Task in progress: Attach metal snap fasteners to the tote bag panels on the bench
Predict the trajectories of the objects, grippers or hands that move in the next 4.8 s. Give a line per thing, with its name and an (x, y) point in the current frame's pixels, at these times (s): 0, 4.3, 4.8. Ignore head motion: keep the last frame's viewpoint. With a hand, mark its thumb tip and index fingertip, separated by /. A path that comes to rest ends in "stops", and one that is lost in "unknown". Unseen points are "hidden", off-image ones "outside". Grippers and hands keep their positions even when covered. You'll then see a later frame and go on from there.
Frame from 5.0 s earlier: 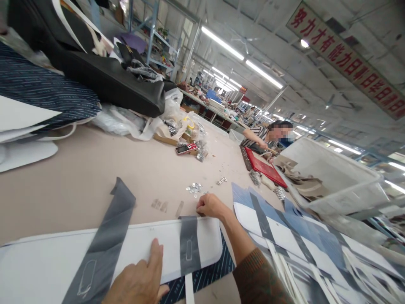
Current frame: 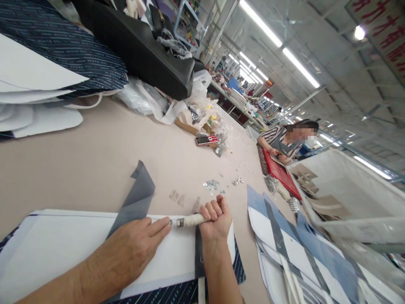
navy and white tote bag panel: (120, 258) (292, 256) (287, 236)
right hand: (223, 195)/(219, 200) outside outside

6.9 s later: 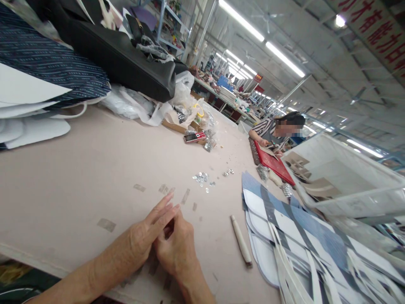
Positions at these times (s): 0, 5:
navy and white tote bag panel: (41, 80) (120, 246)
left hand: (152, 227)/(174, 209) (159, 224)/(163, 227)
right hand: (159, 228)/(161, 224) (164, 248)/(160, 249)

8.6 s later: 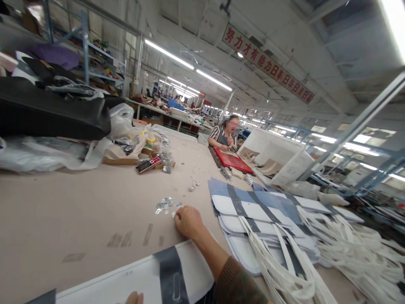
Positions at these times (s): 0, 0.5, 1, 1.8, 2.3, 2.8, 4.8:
tape-wrapped pressing tool: (200, 251) (200, 251) (200, 251) (200, 251) (200, 251) (200, 251) (155, 259)
metal backing washer: hidden (177, 207) (164, 226) (143, 253) (126, 273) (121, 275) hidden
right hand: (177, 217)/(176, 219) (176, 217)/(176, 218) (165, 221)/(168, 233) (135, 273)/(132, 285) (136, 267)/(132, 277) (134, 269)/(127, 281) (176, 222)/(172, 240)

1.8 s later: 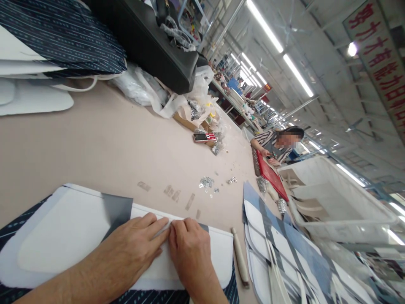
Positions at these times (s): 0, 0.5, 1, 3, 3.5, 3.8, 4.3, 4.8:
tape-wrapped pressing tool: (240, 256) (240, 256) (240, 256) (212, 239) (197, 222) stops
metal backing washer: (191, 218) (175, 224) (172, 223) hidden (175, 223) stops
right hand: (176, 227)/(171, 233) (180, 223)/(175, 229) (178, 223)/(171, 230) (237, 216)/(221, 226) (226, 203)/(218, 213) (222, 203)/(216, 212) (224, 200)/(213, 211) (225, 203)/(215, 215)

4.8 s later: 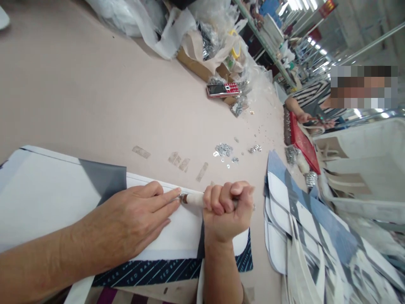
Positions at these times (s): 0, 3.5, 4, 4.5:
navy and white tote bag panel: (120, 215) (309, 214) (309, 208) (309, 208)
tape-wrapped pressing tool: (206, 200) hidden hidden (265, 212)
right hand: (251, 181)/(233, 195) (347, 257)/(346, 255) (241, 187)/(254, 178) (246, 212)/(240, 199)

